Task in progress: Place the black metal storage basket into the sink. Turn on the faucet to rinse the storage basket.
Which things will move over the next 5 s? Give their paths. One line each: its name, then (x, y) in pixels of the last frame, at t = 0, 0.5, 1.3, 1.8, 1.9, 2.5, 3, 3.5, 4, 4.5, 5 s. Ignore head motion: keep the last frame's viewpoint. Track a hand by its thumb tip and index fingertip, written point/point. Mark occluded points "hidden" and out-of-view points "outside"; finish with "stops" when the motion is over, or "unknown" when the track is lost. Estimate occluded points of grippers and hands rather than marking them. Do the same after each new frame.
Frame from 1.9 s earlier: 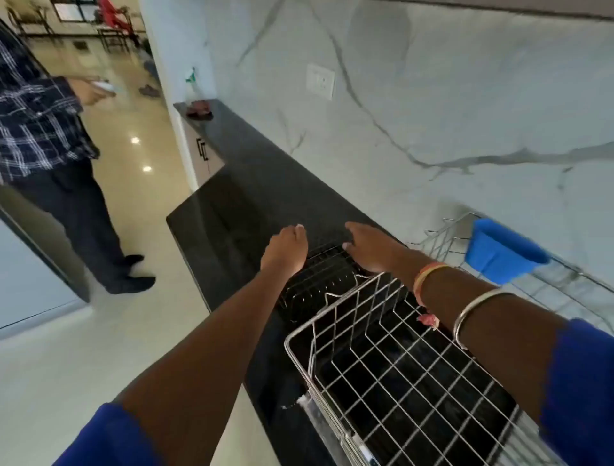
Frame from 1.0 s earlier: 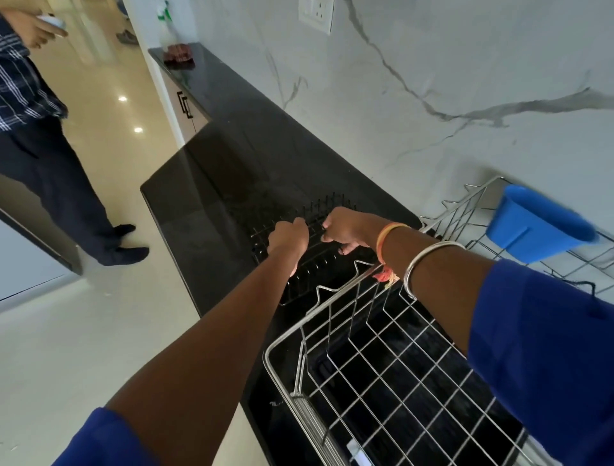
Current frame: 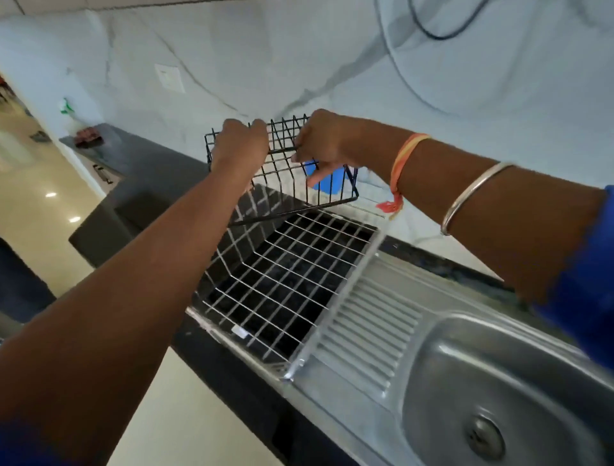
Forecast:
black wire storage basket: (281, 171) (505, 261) (532, 411) (517, 437) (514, 436) (508, 431) stops
chrome faucet lever: hidden hidden (549, 308) (549, 308) (549, 308) (549, 308) (549, 308) (549, 308) (555, 303) (538, 306) (535, 307)
left hand: (263, 121)/(252, 131) (460, 186)/(436, 198) (516, 351)/(512, 363) (503, 395)/(503, 402) (502, 396)/(497, 399) (493, 401)/(494, 401) (497, 413)/(485, 399) (559, 328)/(559, 341) (559, 300)/(543, 303) (531, 300)/(535, 308) (543, 319)/(554, 338)
right hand: (291, 161)/(304, 148) (521, 257)/(510, 245) (556, 421)/(552, 415) (533, 457)/(537, 443) (528, 457)/(533, 444) (521, 458)/(528, 439) (525, 457)/(526, 447) (577, 384)/(562, 376) (581, 355)/(569, 351) (578, 349)/(570, 343) (578, 340)/(564, 333)

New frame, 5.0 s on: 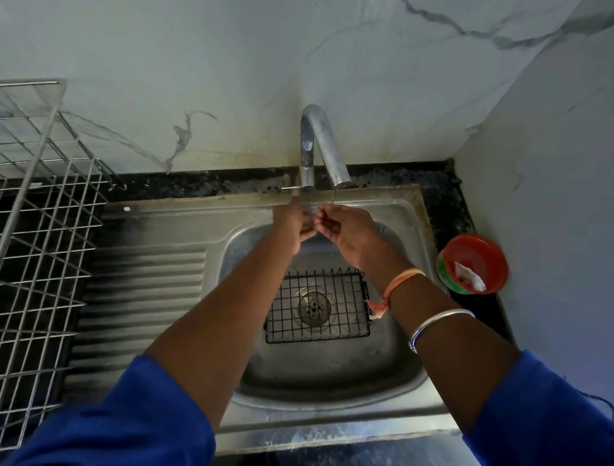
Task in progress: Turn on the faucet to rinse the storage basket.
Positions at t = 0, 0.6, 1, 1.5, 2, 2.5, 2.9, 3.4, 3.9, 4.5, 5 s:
black wire storage basket: (317, 306) (317, 306) (317, 306) (315, 299) (314, 285) (313, 270) (319, 272) (331, 260) (317, 254) (324, 256) (325, 249)
left hand: (304, 197)/(318, 210) (333, 225)/(341, 236) (320, 285)/(312, 278) (329, 303)/(312, 269) (311, 276)/(281, 269) (305, 277)/(281, 263) (274, 219)/(268, 205) (317, 233)/(318, 238) (310, 223)/(308, 236) (303, 214)/(300, 230) (300, 203)/(303, 223)
right hand: (326, 208)/(316, 207) (326, 241)/(325, 251) (337, 277)/(333, 276) (336, 281)/(357, 285) (310, 236)/(325, 249) (322, 213)/(314, 224) (317, 214)/(320, 231) (327, 230)/(327, 243) (316, 213)/(316, 216) (338, 217)/(333, 224) (329, 215)/(324, 215)

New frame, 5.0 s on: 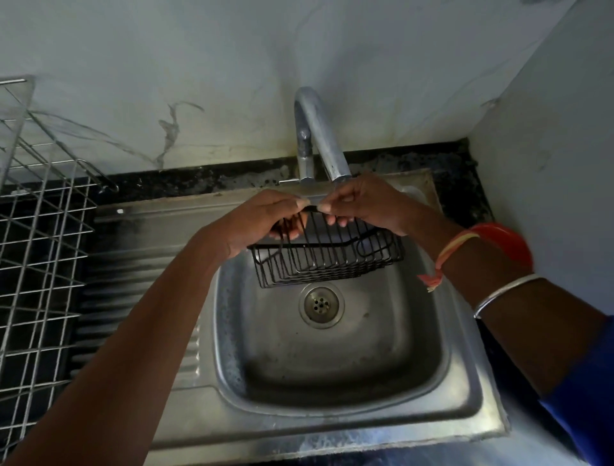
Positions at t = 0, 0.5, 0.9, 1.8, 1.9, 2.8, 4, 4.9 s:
black wire storage basket: (326, 250) (307, 254) (308, 250) (325, 257) (326, 245) (297, 255) (293, 256) (320, 259)
left hand: (298, 199)/(302, 221) (300, 228)/(287, 246) (294, 228)/(296, 244) (297, 202)/(301, 227) (299, 203)/(300, 227) (304, 216)/(301, 233) (289, 222)/(288, 236) (300, 202)/(305, 222)
right hand: (331, 211)/(326, 210) (319, 225)/(322, 225) (341, 201)/(344, 207) (312, 206)/(322, 206) (311, 208)/(322, 209) (309, 203)/(315, 209) (315, 208)/(318, 215) (312, 196)/(312, 199)

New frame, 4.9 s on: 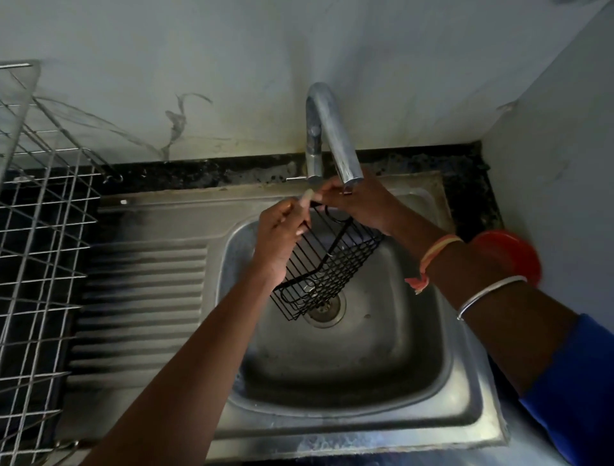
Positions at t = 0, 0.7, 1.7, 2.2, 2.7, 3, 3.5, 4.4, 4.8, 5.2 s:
left hand: (306, 202)/(311, 222) (319, 186)/(324, 209) (293, 197)/(295, 214) (286, 212)/(287, 229) (282, 212)/(284, 228) (283, 212)/(283, 231) (283, 206)/(287, 225) (276, 202)/(285, 208) (323, 183)/(309, 219) (319, 196)/(316, 228)
right hand: (319, 196)/(319, 199) (327, 197)/(338, 216) (324, 215)/(321, 217) (321, 212)/(322, 213) (323, 211)/(329, 216) (321, 208)/(320, 198) (340, 211)/(338, 203) (335, 217)/(336, 227) (330, 222)/(331, 210) (346, 230)/(337, 222)

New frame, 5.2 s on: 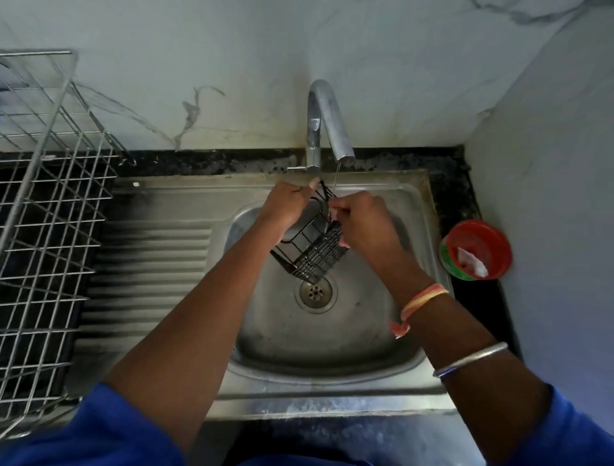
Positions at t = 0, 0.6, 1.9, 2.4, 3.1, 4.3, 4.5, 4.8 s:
black wire storage basket: (310, 235) (314, 239) (311, 240) (310, 251) (332, 251) (353, 246) (347, 245) (341, 244)
left hand: (316, 180)/(313, 209) (318, 188)/(316, 212) (310, 184)/(301, 216) (291, 200)/(277, 233) (294, 177)/(288, 200) (334, 179)/(339, 173) (330, 180)/(335, 175) (345, 173)/(348, 167)
right hand: (339, 211)/(331, 204) (325, 193)/(325, 203) (316, 191)/(318, 199) (316, 205)/(313, 201) (322, 200)/(322, 210) (362, 185)/(351, 195) (361, 182)/(352, 193) (352, 180)/(340, 189)

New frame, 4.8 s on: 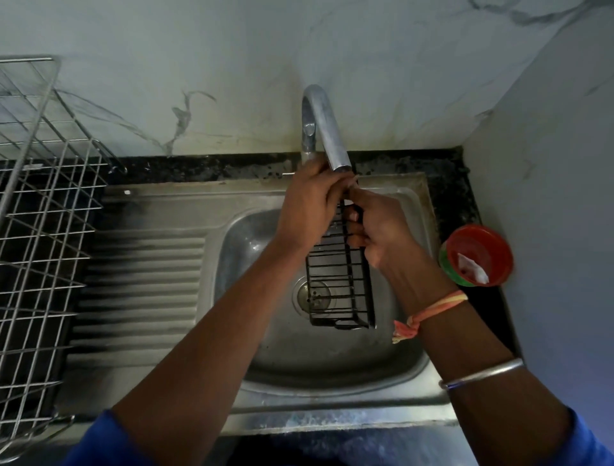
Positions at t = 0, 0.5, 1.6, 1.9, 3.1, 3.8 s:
black wire storage basket: (340, 254) (339, 250) (349, 249) (350, 256) (314, 251) (326, 254)
left hand: (343, 180)/(346, 174) (318, 191)/(326, 188) (334, 217)/(326, 190) (344, 180)/(346, 180) (303, 204)/(282, 203) (300, 206)/(294, 211)
right hand: (350, 188)/(338, 196) (356, 190)/(343, 195) (388, 192)/(383, 206) (394, 205)/(389, 216) (335, 195)/(352, 184) (332, 203)/(338, 177)

